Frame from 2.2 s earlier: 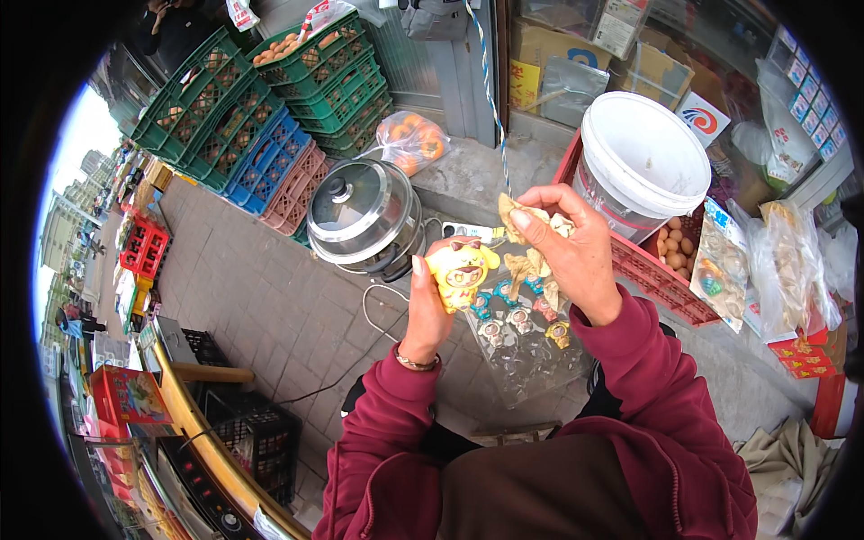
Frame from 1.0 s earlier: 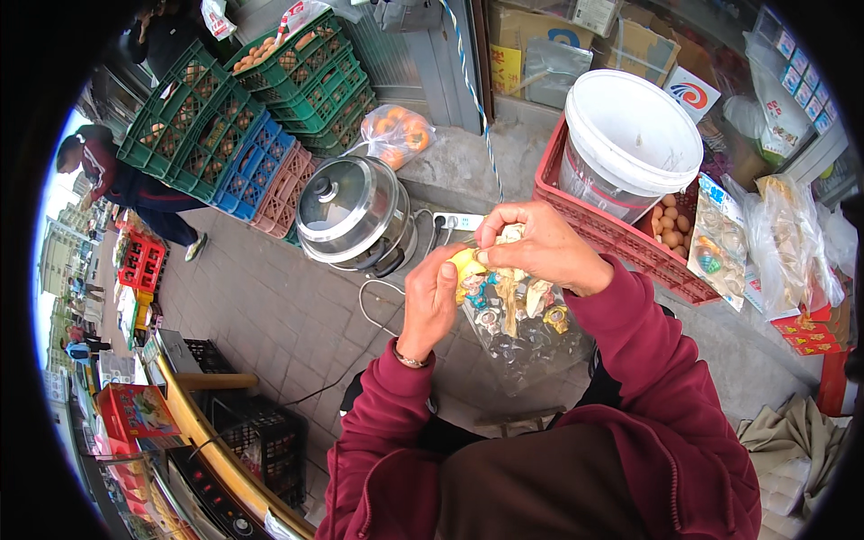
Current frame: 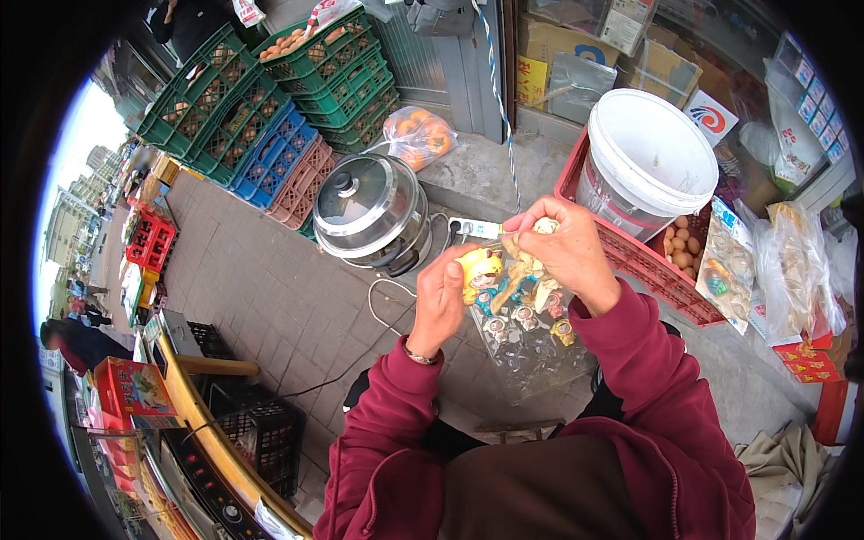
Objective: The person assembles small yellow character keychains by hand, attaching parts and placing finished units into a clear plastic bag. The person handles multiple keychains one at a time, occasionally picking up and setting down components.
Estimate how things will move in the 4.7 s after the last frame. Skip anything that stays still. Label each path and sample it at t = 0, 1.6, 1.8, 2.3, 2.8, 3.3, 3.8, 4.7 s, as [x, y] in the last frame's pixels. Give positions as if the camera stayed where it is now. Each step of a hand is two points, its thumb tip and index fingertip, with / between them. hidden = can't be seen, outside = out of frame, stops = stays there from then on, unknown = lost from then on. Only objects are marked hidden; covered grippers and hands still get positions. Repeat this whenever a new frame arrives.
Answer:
yellow cartoon character keychain: [478, 271] [473, 290] [497, 294] [500, 286] [489, 284] [501, 259] [496, 294] [495, 273]
crumpled beige wiping cloth: [532, 261] [519, 292] [538, 284] [513, 246] [495, 292] [509, 291] [507, 268] [517, 284]
left hand: [453, 261]/[481, 248] [513, 331]/[460, 251] [524, 329]/[484, 247] [515, 291]/[492, 258] [505, 278]/[493, 265] [508, 283]/[493, 253] [521, 287]/[505, 258] [516, 289]/[504, 252]
right hand: [520, 240]/[520, 234] [493, 274]/[492, 259] [504, 246]/[508, 240] [503, 248]/[509, 226] [480, 283]/[475, 273] [487, 278]/[489, 266] [493, 251]/[495, 234] [499, 278]/[502, 235]

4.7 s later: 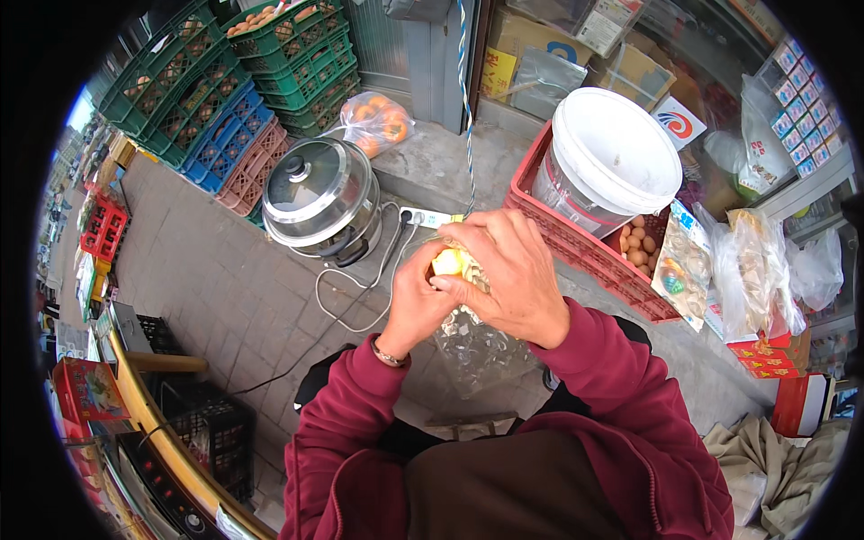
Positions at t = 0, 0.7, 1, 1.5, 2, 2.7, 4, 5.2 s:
yellow cartoon character keychain: [450, 265] [485, 283] [491, 262] [484, 248] [480, 243] [465, 238] [467, 224] [450, 240]
crumpled beige wiping cloth: [475, 277] [518, 266] [585, 225] [586, 237] [570, 246] [569, 227] [478, 261] [478, 241]
left hand: [472, 282]/[460, 243] [496, 304]/[500, 256] [495, 294]/[485, 231] [455, 257]/[495, 232] [448, 229]/[489, 222] [430, 216]/[483, 221] [448, 215]/[476, 214] [426, 213]/[464, 227]
right hand: [457, 270]/[462, 225] [503, 231]/[506, 215] [586, 175]/[566, 183] [582, 194]/[561, 182] [547, 213]/[545, 191] [543, 222]/[547, 204] [466, 260]/[465, 247] [470, 251]/[466, 220]

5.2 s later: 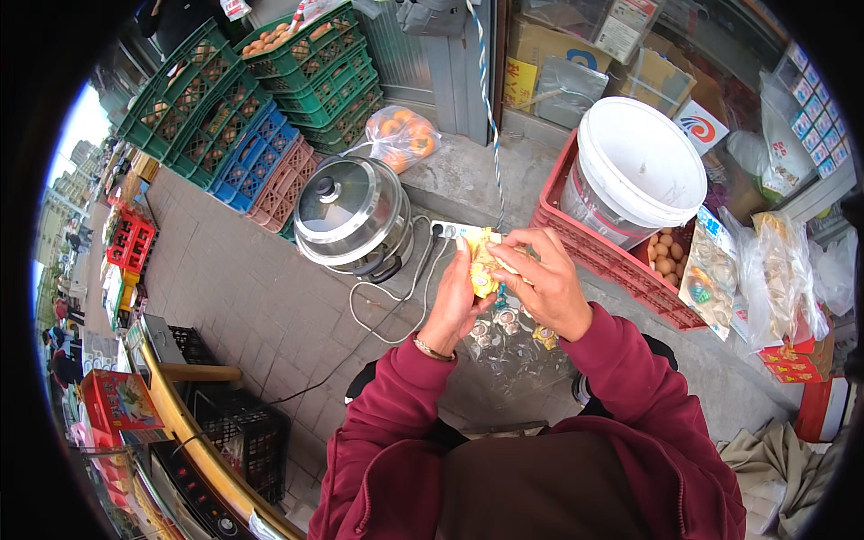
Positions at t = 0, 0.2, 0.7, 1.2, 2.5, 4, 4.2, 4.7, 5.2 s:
yellow cartoon character keychain: [482, 263] [503, 279] [483, 251] [492, 260] [472, 255] [478, 256] [492, 256] [492, 258] [487, 269]
crumpled beige wiping cloth: [509, 267] [520, 267] [566, 256] [529, 305] [535, 309] [526, 308] [540, 304] [536, 302] [543, 322]
left hand: [458, 238]/[495, 249] [473, 244]/[507, 251] [449, 230]/[492, 231] [458, 237]/[498, 237] [433, 236]/[485, 224] [430, 250]/[480, 225] [448, 247]/[485, 219] [457, 261]/[483, 229] [451, 281]/[476, 242]
right hand: [502, 276]/[498, 247] [505, 260]/[503, 245] [544, 236]/[546, 226] [502, 294]/[492, 283] [514, 310]/[511, 299] [513, 296]/[503, 277] [513, 284]/[511, 269] [506, 287]/[509, 278] [505, 289]/[504, 284]

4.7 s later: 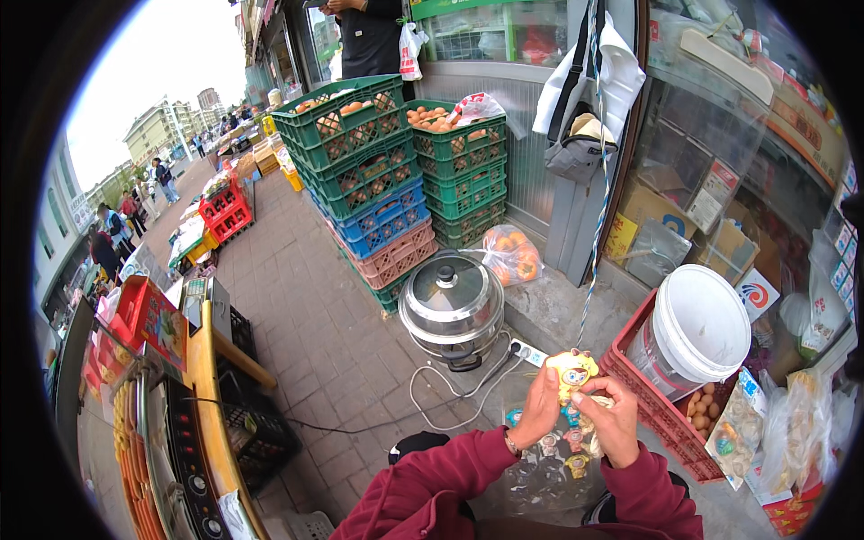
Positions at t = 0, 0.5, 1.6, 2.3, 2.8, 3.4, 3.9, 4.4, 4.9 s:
yellow cartoon character keychain: [572, 374] [568, 380] [571, 375] [572, 380] [587, 389] [559, 371] [536, 359] [559, 374] [567, 377]
crumpled beige wiping cloth: [595, 414] [596, 431] [592, 409] [609, 398] [640, 391] [637, 416] [613, 437] [593, 434] [614, 431]
left hand: [548, 368]/[571, 351] [543, 379]/[564, 359] [545, 361]/[573, 350] [556, 367]/[577, 357] [581, 396]/[583, 369] [533, 345]/[574, 352] [523, 340]/[560, 336] [539, 351]/[580, 354] [547, 353]/[580, 356]
right hand: [577, 398]/[581, 392] [576, 399]/[575, 396] [580, 400]/[586, 388] [599, 389]/[605, 379] [629, 378]/[633, 371] [637, 389]/[633, 383] [598, 401]/[594, 395] [577, 404]/[577, 403] [599, 396]/[595, 393]

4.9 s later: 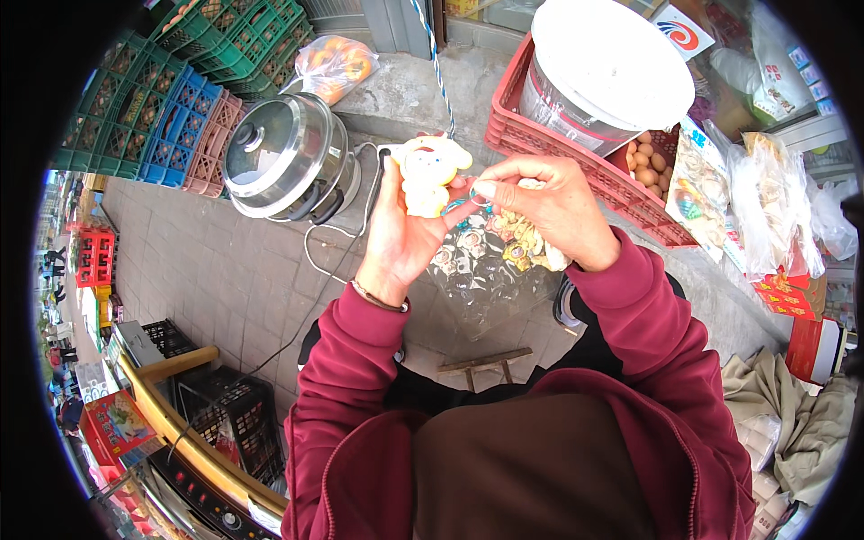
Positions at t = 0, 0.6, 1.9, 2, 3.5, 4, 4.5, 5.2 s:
yellow cartoon character keychain: [428, 174] [417, 180] [453, 208] [455, 209] [444, 203] [445, 199] [447, 199] [445, 205]
crumpled beige wiping cloth: [531, 235] [525, 236] [520, 253] [524, 252] [528, 206] [521, 202] [521, 205] [527, 188]
left hand: [380, 156]/[435, 137] [382, 164]/[428, 148] [458, 200]/[467, 174] [463, 205]/[468, 175] [474, 227]/[455, 164] [470, 219]/[442, 159] [467, 216]/[441, 161] [475, 223]/[431, 166]
right hand: [482, 189]/[476, 184] [486, 202]/[487, 191] [476, 216]/[478, 215] [481, 218]/[482, 217] [486, 184]/[484, 159] [479, 191]/[485, 174] [486, 208]/[488, 192] [492, 172]/[498, 158]

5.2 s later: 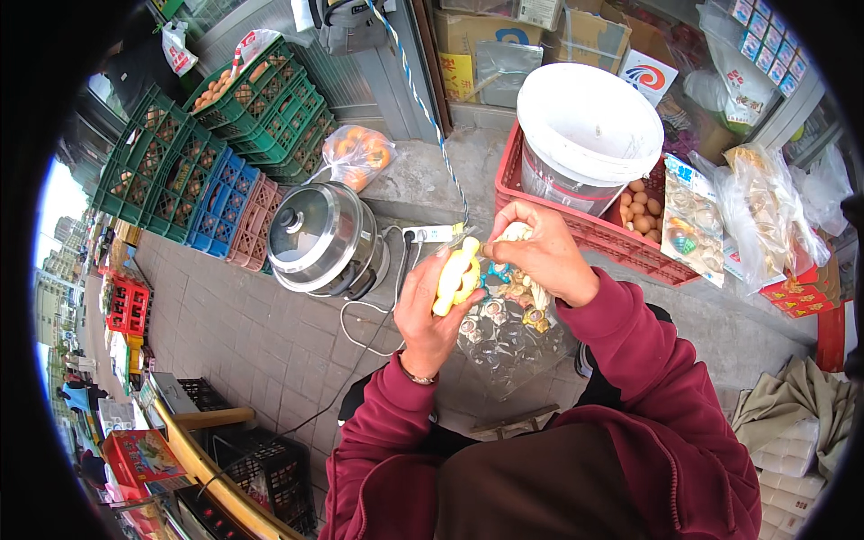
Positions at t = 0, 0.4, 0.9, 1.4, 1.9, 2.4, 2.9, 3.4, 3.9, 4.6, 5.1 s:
yellow cartoon character keychain: [456, 277] [446, 269] [472, 287] [506, 310] [431, 296] [420, 288] [457, 279] [428, 266] [423, 264] [422, 261] [460, 278]
crumpled beige wiping cloth: [517, 256] [540, 244] [521, 231] [515, 230] [493, 254] [510, 236] [506, 249] [497, 246] [490, 253] [488, 249] [508, 229]
left hand: [482, 289]/[443, 248] [472, 285]/[437, 239] [488, 316]/[479, 260] [512, 336]/[515, 289] [391, 298]/[437, 262] [379, 280]/[426, 250] [435, 270]/[454, 249] [386, 257]/[424, 236] [379, 252]/[419, 234] [381, 251]/[427, 237] [438, 265]/[460, 247]
right hand: [489, 247]/[493, 236] [529, 224]/[512, 204] [522, 196]/[513, 196] [502, 225]/[498, 190] [503, 279]/[479, 229] [516, 211]/[512, 200] [494, 221]/[484, 219] [494, 222]/[470, 225] [496, 227]/[482, 222] [494, 235]/[483, 229] [508, 222]/[507, 207]

